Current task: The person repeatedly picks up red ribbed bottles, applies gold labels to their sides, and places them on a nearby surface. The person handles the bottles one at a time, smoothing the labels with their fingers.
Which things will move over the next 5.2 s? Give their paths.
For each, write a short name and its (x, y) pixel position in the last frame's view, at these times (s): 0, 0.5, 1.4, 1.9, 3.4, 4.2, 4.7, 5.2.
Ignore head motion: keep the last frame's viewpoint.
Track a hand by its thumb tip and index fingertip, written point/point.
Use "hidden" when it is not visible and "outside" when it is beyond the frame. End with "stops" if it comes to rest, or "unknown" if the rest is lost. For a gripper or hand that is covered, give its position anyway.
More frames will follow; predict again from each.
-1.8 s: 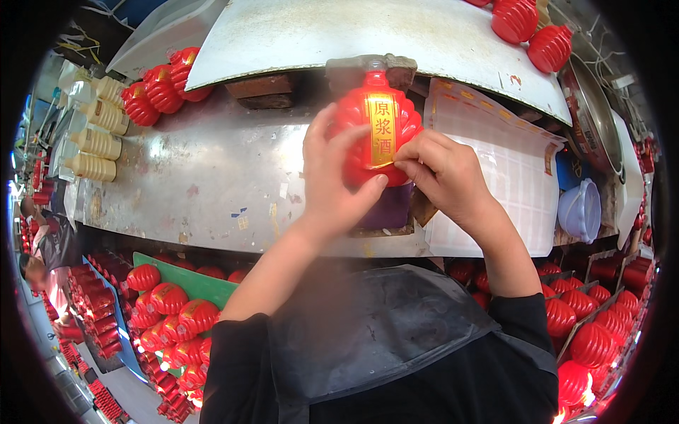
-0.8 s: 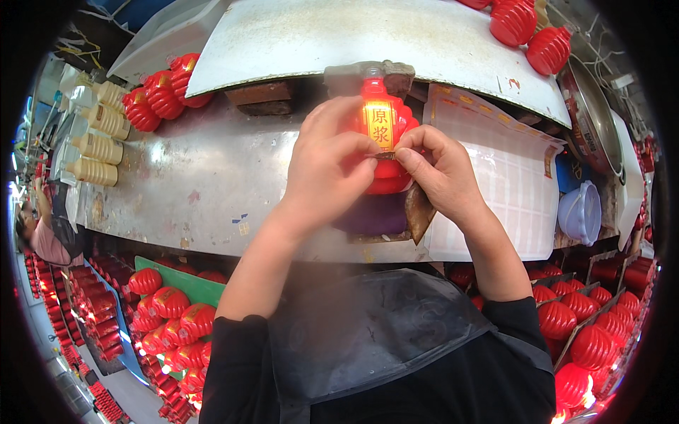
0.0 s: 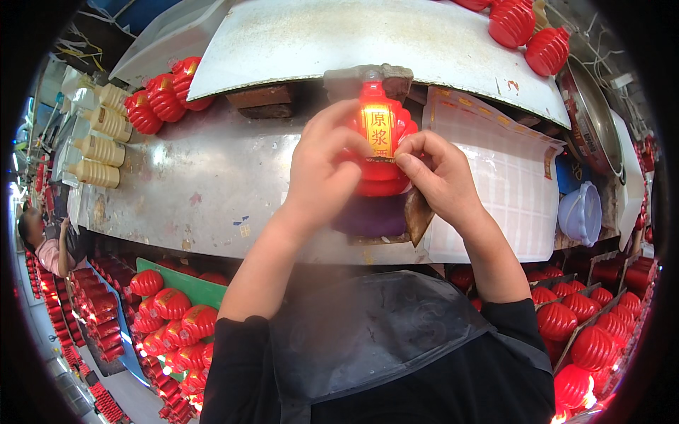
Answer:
brown scraper card: (418, 216) (418, 230) (417, 230) (412, 217) (414, 216) (425, 233) (392, 165) (398, 200)
left hand: (351, 161)/(362, 152) (364, 144)/(358, 118) (367, 172)/(356, 120) (372, 180)/(372, 147) (334, 127)/(337, 111) (379, 162)/(362, 116) (357, 152)/(355, 114) (356, 150)/(352, 113)
right hand: (396, 160)/(398, 159) (410, 190)/(380, 163) (403, 188)/(388, 163) (394, 167)/(394, 163) (398, 160)/(395, 158) (405, 194)/(407, 173) (406, 185)/(401, 181) (405, 219)/(397, 209)

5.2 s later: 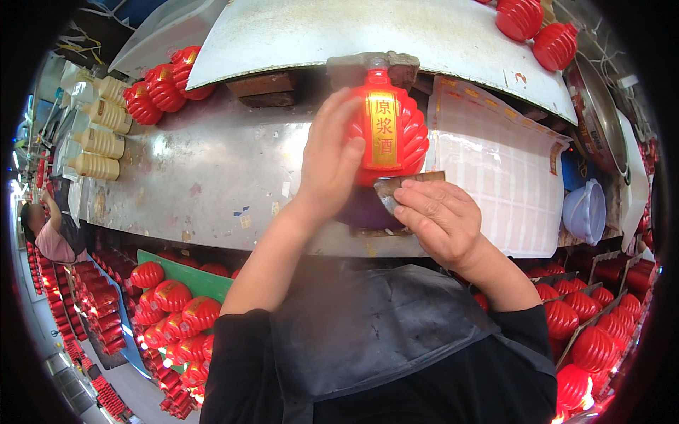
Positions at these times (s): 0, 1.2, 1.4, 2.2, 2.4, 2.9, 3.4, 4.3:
red ribbed bottle: (382, 131) (379, 133) (380, 136) (390, 147) (392, 151) (386, 156) (359, 184) (126, 154)
brown scraper card: (403, 191) (404, 136) (395, 114) (397, 100) (399, 108) (408, 147) (465, 137) outside
gold label with Chinese characters: (383, 129) (386, 128) (384, 137) (393, 157) (395, 165) (393, 171) (380, 194) (127, 146)
left hand: (360, 139)/(356, 100) (374, 152)/(342, 98) (376, 149)/(342, 95) (404, 143)/(365, 68) (405, 138)/(374, 75) (388, 111)/(394, 78) (376, 141)/(359, 133) (100, 145)/(99, 152)
right hand: (410, 211)/(402, 200) (414, 130)/(416, 109) (402, 106)/(393, 87) (405, 94)/(397, 69) (416, 109)/(408, 81) (430, 154)/(427, 135) (475, 134)/(480, 108) outside

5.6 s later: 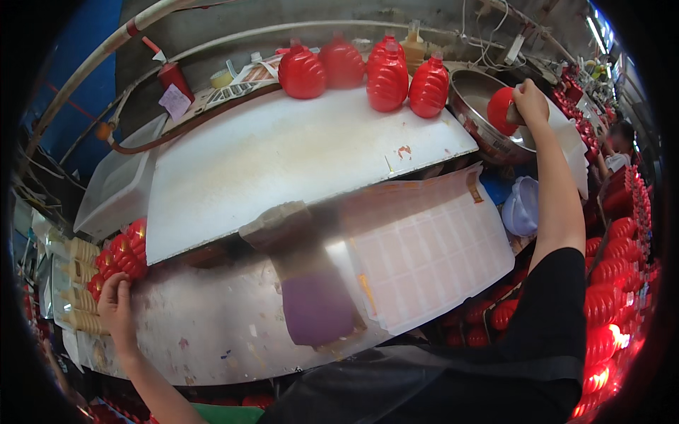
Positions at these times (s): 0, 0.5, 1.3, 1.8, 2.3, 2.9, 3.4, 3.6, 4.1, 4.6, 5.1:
red ribbed bottle: (504, 110) (492, 113) (419, 186) (301, 275) (300, 272) (300, 271) (296, 277) (293, 278) (293, 275) (287, 278) (291, 281)
brown scraper card: (515, 112) hidden hidden (448, 226) (460, 291) (454, 305) (447, 322) (410, 295) (381, 287) (353, 280) (371, 301)
gold label with Chinese characters: (474, 188) (474, 188) (474, 188) (474, 188) (474, 188) (420, 282) (408, 306) (346, 268) (291, 274) stops
left hand: (117, 284)/(118, 277) (176, 307)/(177, 300) (322, 297)/(308, 255) (299, 281)/(262, 244) (290, 287)/(254, 249) (293, 282)/(255, 247) (303, 286)/(263, 248) (302, 284)/(259, 245) (302, 262)/(272, 239) (321, 291)/(268, 251) (283, 282)/(264, 248)
right hand: (517, 87)/(524, 88) (488, 98)/(490, 91) (449, 124)/(453, 119) (443, 196)/(444, 186) (468, 255)/(463, 238) (425, 315)/(424, 293) (417, 297)/(416, 300) (374, 256)/(366, 258) (337, 306)/(324, 297) (311, 260)/(291, 235) (323, 267)/(317, 228)

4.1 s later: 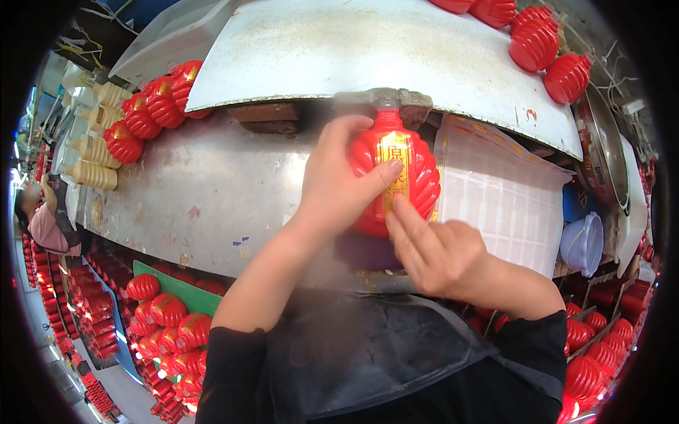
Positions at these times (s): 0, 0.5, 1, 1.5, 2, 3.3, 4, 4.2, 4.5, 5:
brown scraper card: (470, 238) (446, 214) (445, 246) (434, 249) (435, 249) (406, 152) (395, 208) (383, 240) (393, 246) (428, 260)
left hand: (395, 165)/(364, 124) (398, 210)/(354, 135) (362, 179)/(350, 130) (385, 182)/(365, 131) (388, 186)/(364, 132) (396, 193)/(372, 128) (362, 161)/(352, 122) (366, 169)/(348, 126) (374, 185)/(349, 136) (382, 196)/(352, 145)
right hand: (410, 236)/(404, 218) (407, 168)/(395, 129) (416, 183)/(419, 136) (394, 191)/(416, 130) (396, 193)/(416, 131) (416, 136)/(400, 114) (407, 235)/(397, 228) (405, 245)/(400, 244) (412, 257)/(404, 246) (401, 211)/(427, 157)

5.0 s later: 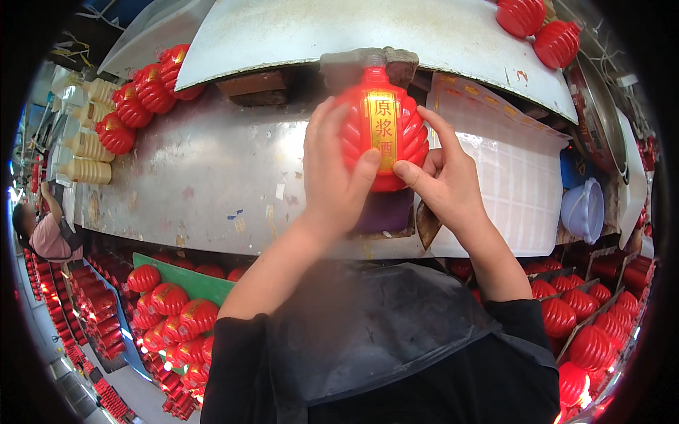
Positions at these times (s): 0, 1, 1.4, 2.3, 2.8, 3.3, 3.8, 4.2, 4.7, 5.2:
brown scraper card: (428, 220) (423, 220) (435, 215) (409, 135) (398, 168) (422, 212) (420, 213) (424, 212) (428, 207) (435, 197)
left hand: (375, 153)/(341, 105) (372, 153)/(339, 103) (361, 148)/(337, 103) (373, 159)/(341, 101) (330, 137)/(337, 100) (381, 148)/(343, 104) (376, 145)/(342, 104) (379, 118)/(342, 92) (362, 124)/(337, 95) (377, 167)/(338, 105)
right hand: (396, 169)/(419, 117) (393, 165)/(419, 116) (418, 142)/(417, 109) (427, 143)/(419, 134) (412, 206)/(399, 194) (391, 165)/(422, 111) (388, 163)/(420, 107) (391, 155)/(421, 106) (391, 150)/(420, 100) (416, 124)/(423, 98)

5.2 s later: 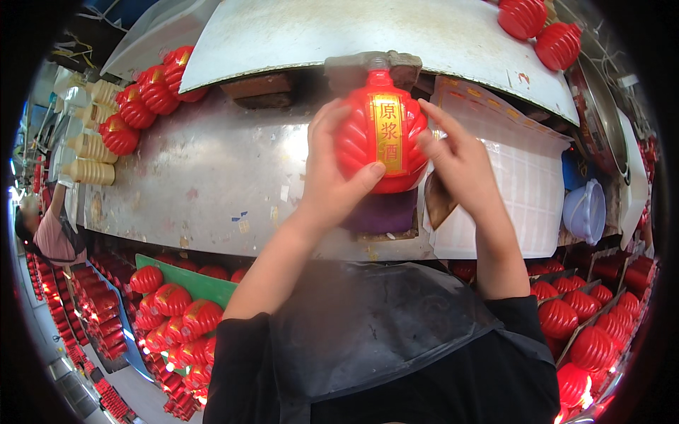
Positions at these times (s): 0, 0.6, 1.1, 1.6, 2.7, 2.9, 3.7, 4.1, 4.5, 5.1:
red ribbed bottle: (383, 136) (383, 134) (381, 139) (384, 141) (382, 144) (378, 139) (375, 143) (372, 143) (378, 154) (246, 163)
brown scraper card: (438, 199) (383, 185) (391, 87) (388, 78) (395, 175) (372, 153) (417, 159) (419, 131) (435, 145) (478, 116)
gold label with Chinese characters: (389, 132) (387, 131) (385, 137) (386, 143) (383, 141) (383, 125) (380, 143) (382, 143) (395, 157) (260, 162)
left hand: (381, 170)/(342, 108) (365, 171)/(345, 110) (377, 155)/(336, 95) (392, 128)/(358, 60) (370, 85)/(364, 73) (360, 84)/(363, 75) (357, 81)/(357, 75) (352, 83)/(353, 76) (375, 94)/(379, 86) (217, 136)/(215, 121)
right hand: (420, 127)/(426, 101) (404, 200)/(397, 195) (403, 87)/(396, 64) (395, 73)/(387, 57) (419, 169)/(403, 161) (399, 175)/(386, 165) (425, 138)/(435, 115) (424, 109)/(430, 93) (436, 120)/(435, 104) (488, 99)/(480, 81)

